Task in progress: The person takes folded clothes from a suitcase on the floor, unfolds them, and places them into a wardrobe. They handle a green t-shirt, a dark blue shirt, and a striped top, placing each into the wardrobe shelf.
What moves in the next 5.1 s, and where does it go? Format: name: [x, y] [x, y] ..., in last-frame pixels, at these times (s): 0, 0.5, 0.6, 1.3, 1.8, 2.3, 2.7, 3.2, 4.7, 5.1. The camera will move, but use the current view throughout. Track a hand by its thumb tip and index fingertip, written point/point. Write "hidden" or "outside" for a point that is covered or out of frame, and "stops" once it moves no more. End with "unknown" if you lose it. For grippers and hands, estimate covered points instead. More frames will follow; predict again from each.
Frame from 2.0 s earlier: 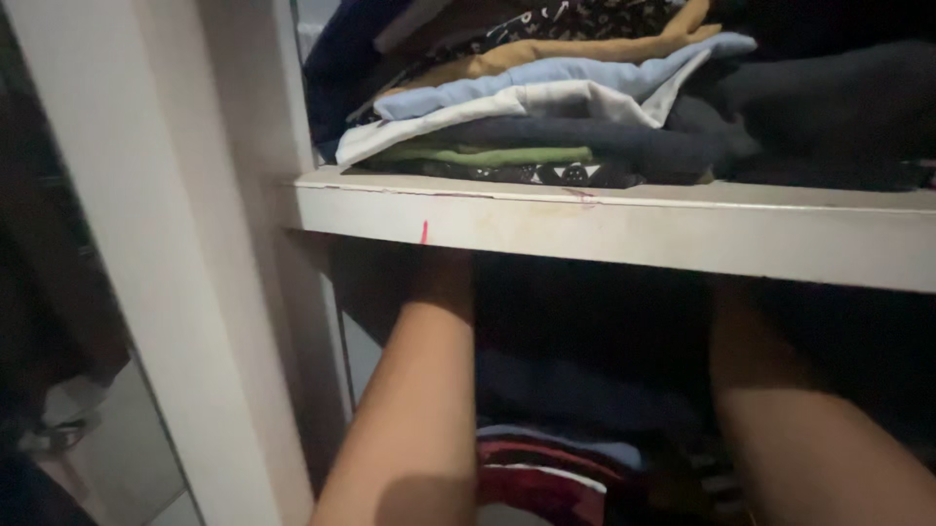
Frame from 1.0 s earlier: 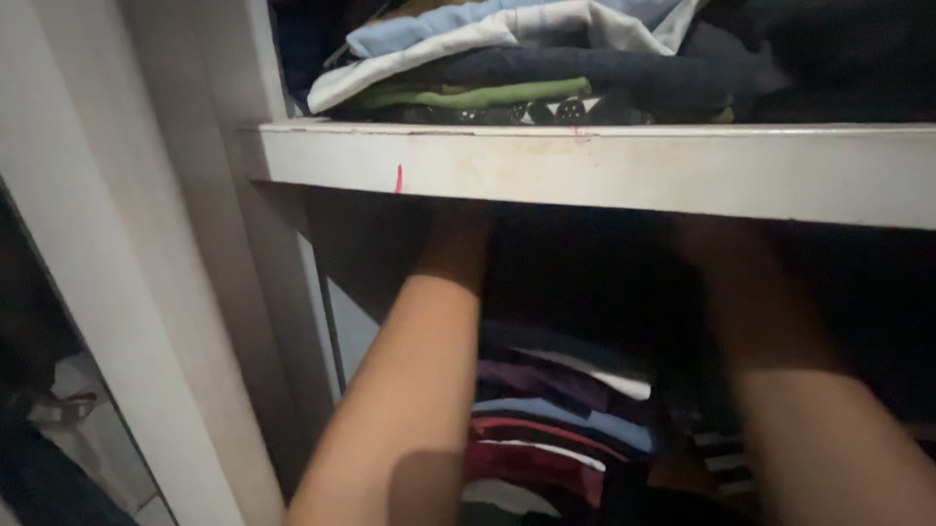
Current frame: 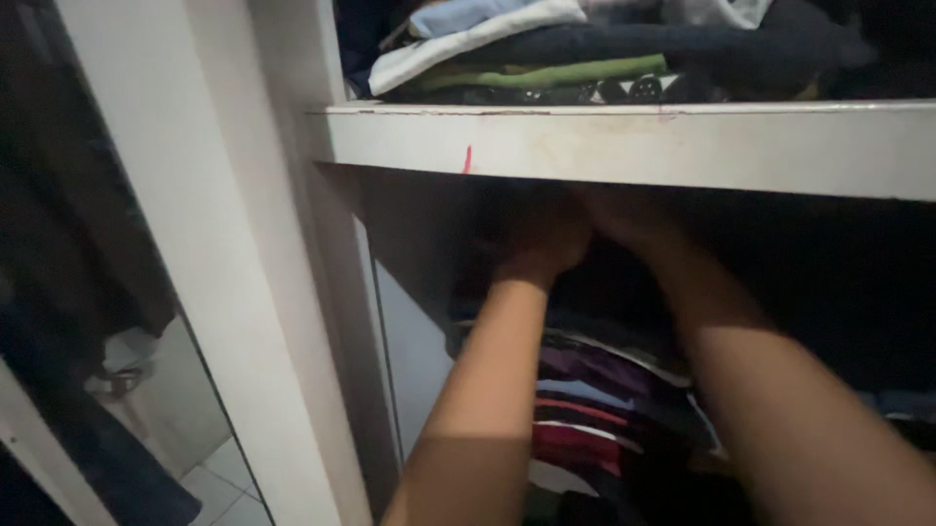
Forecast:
dark blue shirt: [592, 289] [562, 302] stops
left hand: [577, 210]/[568, 206] [566, 199]/[547, 173] [572, 192]/[555, 165] [755, 209]/[746, 185] [700, 170]/[686, 159] [782, 233]/[779, 217] [814, 286]/[811, 269] [823, 360]/[784, 332] outside/[754, 481] outside
right hand: [573, 169]/[575, 150] [607, 187]/[614, 157] [613, 190]/[621, 165] [794, 136]/[806, 109] [807, 184]/[821, 152] [809, 187]/[819, 158] [841, 249]/[842, 222] [848, 340]/[871, 301] outside/[854, 525] outside

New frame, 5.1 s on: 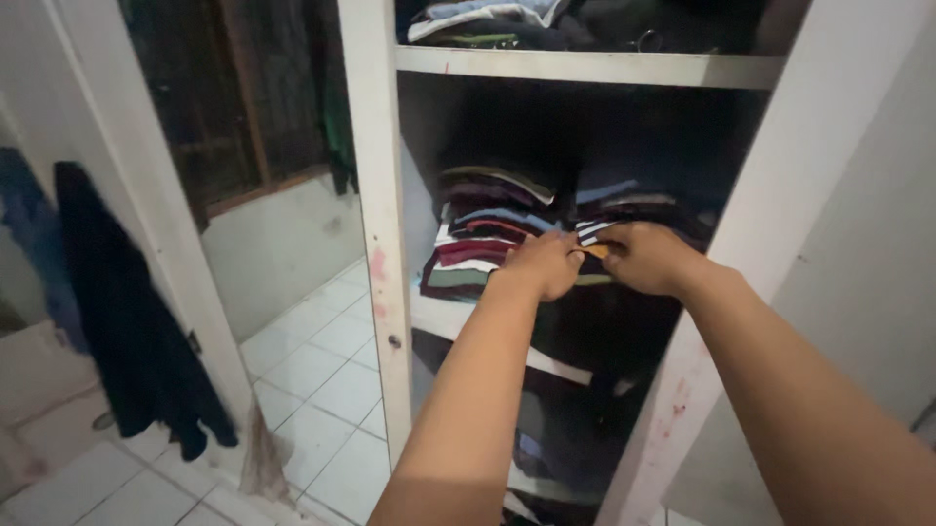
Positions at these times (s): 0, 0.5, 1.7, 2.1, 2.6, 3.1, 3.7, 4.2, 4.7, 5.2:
left hand: [580, 254]/[575, 238] [550, 291]/[542, 259] [304, 410]/[303, 357] [180, 479]/[193, 410] outside/[32, 501] outside outside outside unknown
right hand: [607, 261]/[594, 240] [580, 297]/[567, 263] [372, 377]/[355, 346] [261, 437]/[240, 396] outside/[76, 483] outside outside outside outside unknown

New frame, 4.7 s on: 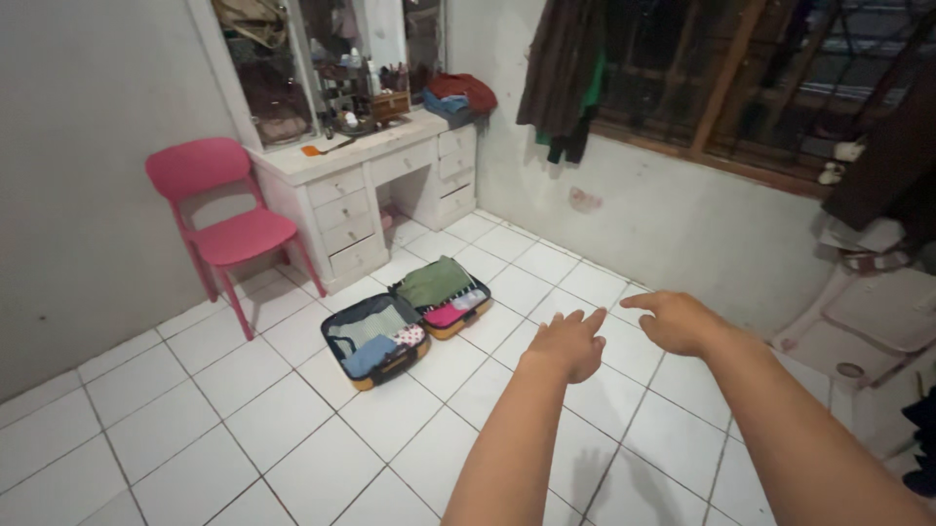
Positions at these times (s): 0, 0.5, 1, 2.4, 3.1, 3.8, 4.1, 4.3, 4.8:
left hand: [599, 339]/[600, 307] [550, 315]/[551, 285] [466, 295]/[471, 270] [429, 273]/[426, 248] [366, 269]/[363, 250] [361, 261]/[362, 246] [367, 258]/[364, 248] [372, 248]/[365, 239] [375, 242]/[364, 233]
right hand: [650, 321]/[624, 303] [603, 299]/[582, 283] [517, 280]/[499, 265] [464, 253]/[452, 239] [387, 231]/[380, 229] stops

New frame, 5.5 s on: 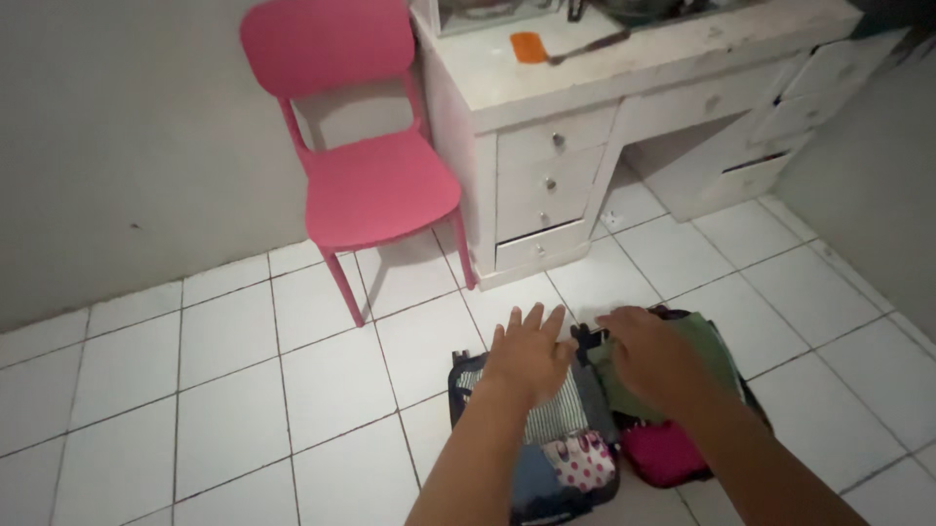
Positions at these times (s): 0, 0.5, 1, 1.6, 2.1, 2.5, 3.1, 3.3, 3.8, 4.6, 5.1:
striped top with navy collar: [547, 413] [547, 413] [547, 413] [547, 413] [547, 413] [547, 413] [547, 413] [501, 382] [497, 385] [486, 397] [494, 400]
left hand: [571, 345]/[558, 306] [540, 353]/[531, 331] [538, 360]/[530, 341] [540, 388]/[533, 368] [525, 407]/[520, 388] [531, 422]/[526, 420] [537, 416]/[522, 405] [537, 416]/[523, 405] [538, 415]/[529, 411] [506, 406]/[504, 404] [407, 387]/[439, 373]
right hand: [619, 342]/[604, 321] [595, 357]/[580, 336] [582, 359]/[570, 339] [585, 385]/[574, 365] [585, 395]/[576, 378] [563, 404]/[566, 401] [566, 397]/[581, 376] [566, 392]/[578, 382] [551, 377]/[552, 355] [516, 347]/[510, 327] [543, 353]/[537, 323]

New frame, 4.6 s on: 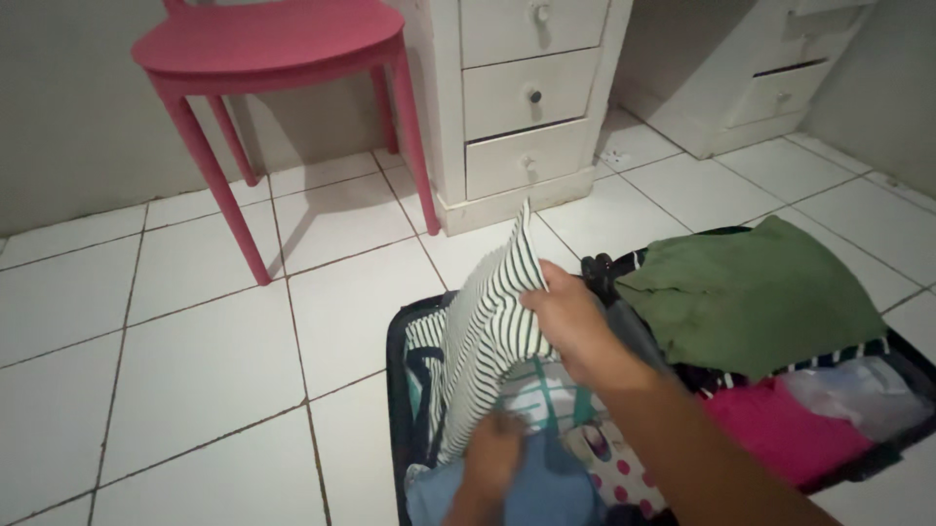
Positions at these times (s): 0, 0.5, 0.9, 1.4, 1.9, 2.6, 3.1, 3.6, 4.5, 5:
striped top with navy collar: [486, 333] [502, 340] [527, 347] [572, 436] [580, 367] [572, 302] [541, 251] [581, 45] hidden hidden
left hand: [512, 421]/[509, 421] [350, 384]/[406, 365] [398, 339]/[404, 327] [431, 383]/[440, 372] [458, 343]/[450, 282] [432, 296]/[436, 249] [422, 272]/[423, 227] [404, 203]/[405, 149] outside outside
right hand: [528, 298]/[516, 271] [582, 285]/[565, 242] [650, 291]/[623, 258] [689, 357]/[658, 321] [679, 322]/[642, 283] [678, 274]/[659, 238] [672, 255]/[647, 214] [717, 158]/[687, 126] outside unknown

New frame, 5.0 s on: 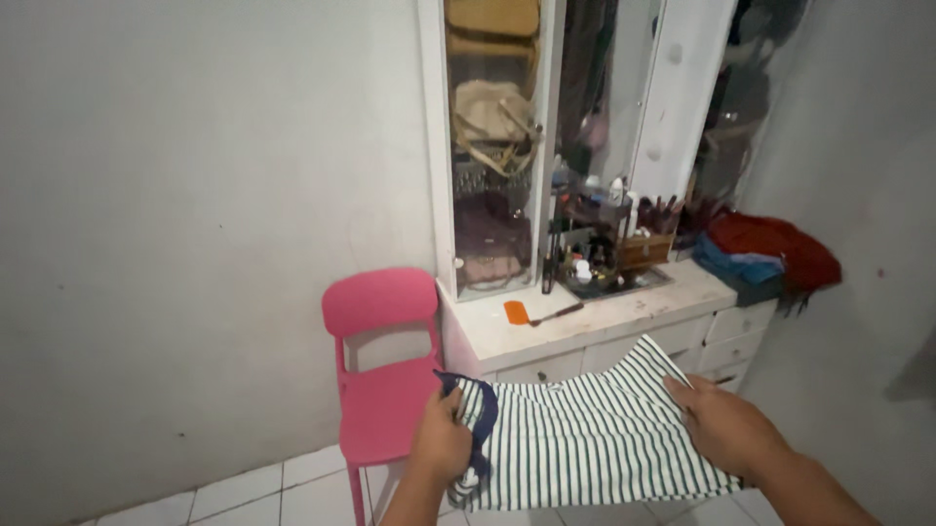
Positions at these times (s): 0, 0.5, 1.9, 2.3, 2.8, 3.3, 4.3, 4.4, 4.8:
striped top with navy collar: [578, 435] [594, 437] [618, 365] [667, 399] [772, 470] outside hidden hidden hidden
left hand: [452, 425]/[459, 390] [461, 411]/[471, 381] [472, 334]/[484, 312] [508, 341]/[526, 325] [577, 364]/[601, 345] [689, 443]/[723, 421] outside outside unknown
right hand: [691, 413]/[667, 384] [714, 415]/[688, 381] [749, 353]/[733, 309] [838, 416]/[829, 359] outside outside unknown

